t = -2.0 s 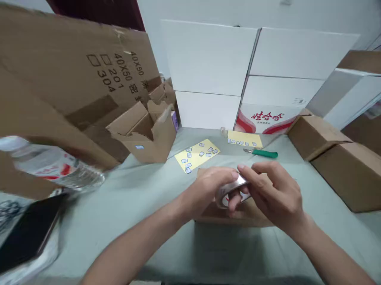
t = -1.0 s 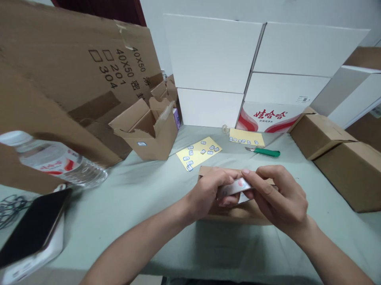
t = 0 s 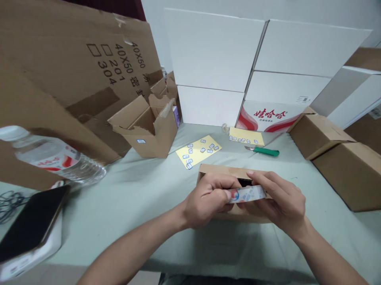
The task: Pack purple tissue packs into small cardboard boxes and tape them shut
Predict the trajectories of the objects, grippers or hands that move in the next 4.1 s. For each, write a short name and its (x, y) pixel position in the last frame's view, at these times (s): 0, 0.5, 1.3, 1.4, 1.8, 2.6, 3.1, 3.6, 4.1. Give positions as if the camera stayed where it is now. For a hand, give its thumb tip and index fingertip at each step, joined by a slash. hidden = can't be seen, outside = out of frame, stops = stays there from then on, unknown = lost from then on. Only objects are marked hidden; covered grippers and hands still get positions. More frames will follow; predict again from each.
roll of clear tape: (246, 194) (247, 198) (249, 197) (249, 198) (249, 192) (248, 187) (252, 182) (254, 188) (251, 189)
left hand: (237, 201)/(240, 206) (237, 198)/(242, 211) (239, 199)/(245, 207) (235, 200)/(245, 208) (233, 185)/(245, 181) (231, 185)/(234, 190) (248, 178)/(250, 183) (249, 187)/(255, 183) (236, 198)/(240, 195)
right hand: (256, 189)/(246, 174) (254, 191)/(247, 178) (256, 191)/(250, 181) (256, 191)/(250, 182) (257, 186)/(252, 180) (256, 179)/(249, 174) (256, 184)/(254, 177) (263, 188)/(260, 198) (277, 190)/(269, 191)

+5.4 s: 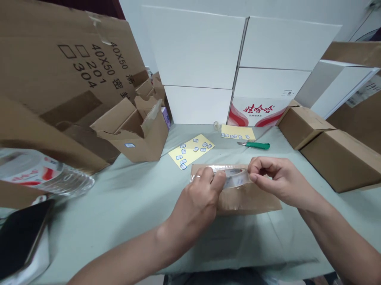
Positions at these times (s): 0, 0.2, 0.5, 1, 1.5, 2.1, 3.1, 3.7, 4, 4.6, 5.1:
roll of clear tape: (231, 177) (228, 172) (224, 174) (215, 175) (212, 177) (221, 174) (210, 180) (205, 184) (204, 182) (206, 178) (204, 176)
small cardboard box: (235, 195) (235, 195) (235, 195) (235, 195) (235, 195) (235, 195) (230, 191) (229, 189) (231, 187) stops
green utility knife: (255, 145) (255, 145) (255, 145) (255, 145) (255, 145) (255, 145) (255, 145) (255, 145) (251, 144) (272, 157) (275, 227)
left hand: (211, 184)/(223, 183) (213, 171)/(220, 173) (228, 169)/(214, 172) (215, 168)/(213, 172) (209, 168)/(209, 161) (218, 172)/(218, 163) (200, 182)/(206, 184) (198, 180)/(201, 172) (192, 177)/(198, 179) (189, 178)/(197, 176) (187, 190)/(194, 185)
right hand: (247, 175)/(256, 182) (250, 167)/(258, 172) (252, 167)/(260, 177) (245, 174)/(248, 178) (244, 176)/(248, 182) (240, 176)/(239, 180) (240, 220)/(228, 180) (238, 229)/(223, 189) (253, 146)/(252, 141) (267, 146)/(261, 144) (256, 202)/(240, 179)

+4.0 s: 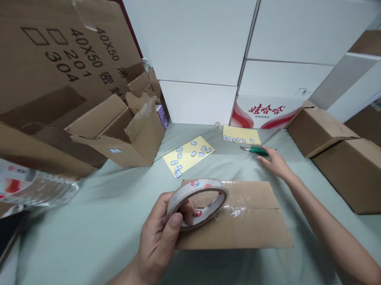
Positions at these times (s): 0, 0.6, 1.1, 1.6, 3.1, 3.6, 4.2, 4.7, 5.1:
roll of clear tape: (198, 204) (200, 201) (196, 203) (195, 207) (149, 208) stops
small cardboard box: (233, 215) (233, 215) (233, 215) (233, 215) (229, 210) (205, 250) (167, 268) outside hidden
green utility knife: (257, 150) (283, 171) outside outside (263, 180) stops
left hand: (178, 210)/(188, 208) (174, 211)/(187, 203) (167, 236)/(181, 221) (162, 240)/(177, 227) (215, 236)/(221, 190) (145, 244)/(165, 183) (164, 255)/(193, 229) outside/(174, 220) unknown
right hand: (260, 154)/(259, 147) (277, 159)/(270, 153) (266, 255)/(243, 208) (238, 248)/(222, 216) (263, 190)/(247, 180) (245, 245)/(241, 208) (217, 160)/(217, 159) (207, 151)/(209, 146) (206, 153)/(208, 148)

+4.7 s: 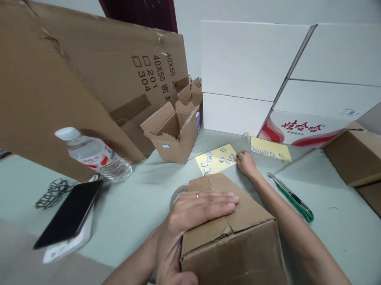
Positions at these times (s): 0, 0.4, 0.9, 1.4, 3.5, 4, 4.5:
small cardboard box: (229, 236) (233, 253) hidden hidden hidden hidden hidden
small blue-edged label sticker: (236, 158) (236, 160) (255, 157) outside hidden hidden hidden
left hand: (206, 264)/(238, 209) (207, 279)/(239, 205) outside/(245, 213) outside/(239, 232) (212, 275)/(215, 246) (174, 261)/(182, 245) (188, 148)/(170, 128)
right hand: (234, 159)/(236, 154) (233, 161)/(235, 156) (255, 158)/(255, 160) (256, 280)/outside unknown

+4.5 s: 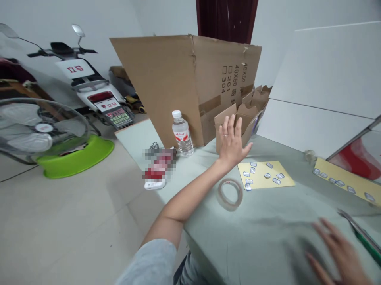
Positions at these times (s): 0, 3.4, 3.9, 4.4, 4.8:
small cardboard box: (233, 131) (344, 219) (330, 231) (333, 238) (337, 257)
purple tissue pack: hidden (378, 228) (346, 224) hidden hidden
left hand: (248, 145)/(240, 123) (254, 205)/(254, 165) (293, 237)/(292, 191) (280, 209)/(290, 203) (291, 219)/(287, 214)

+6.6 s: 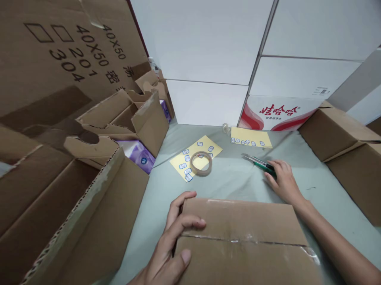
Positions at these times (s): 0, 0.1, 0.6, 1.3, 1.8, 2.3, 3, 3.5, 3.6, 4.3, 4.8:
green utility knife: (262, 165) (258, 163) (269, 170) stops
small cardboard box: (244, 244) (244, 243) (246, 239) (255, 236) (257, 244) stops
left hand: (192, 249)/(200, 228) (190, 250)/(200, 227) (191, 252)/(203, 228) (205, 243)/(215, 226) (218, 236)/(226, 192) (236, 253)/(253, 231) (219, 263)/(250, 278) (223, 260)/(248, 265) (225, 262)/(247, 264) (226, 281)/(237, 284) (235, 255)/(237, 246)
right hand: (266, 173)/(265, 164) (260, 174)/(256, 168) (217, 174)/(206, 167) (296, 194)/(274, 189) outside/(298, 275) outside (316, 275)/(282, 244) outside outside (270, 227)/(276, 233) (264, 223)/(268, 234)

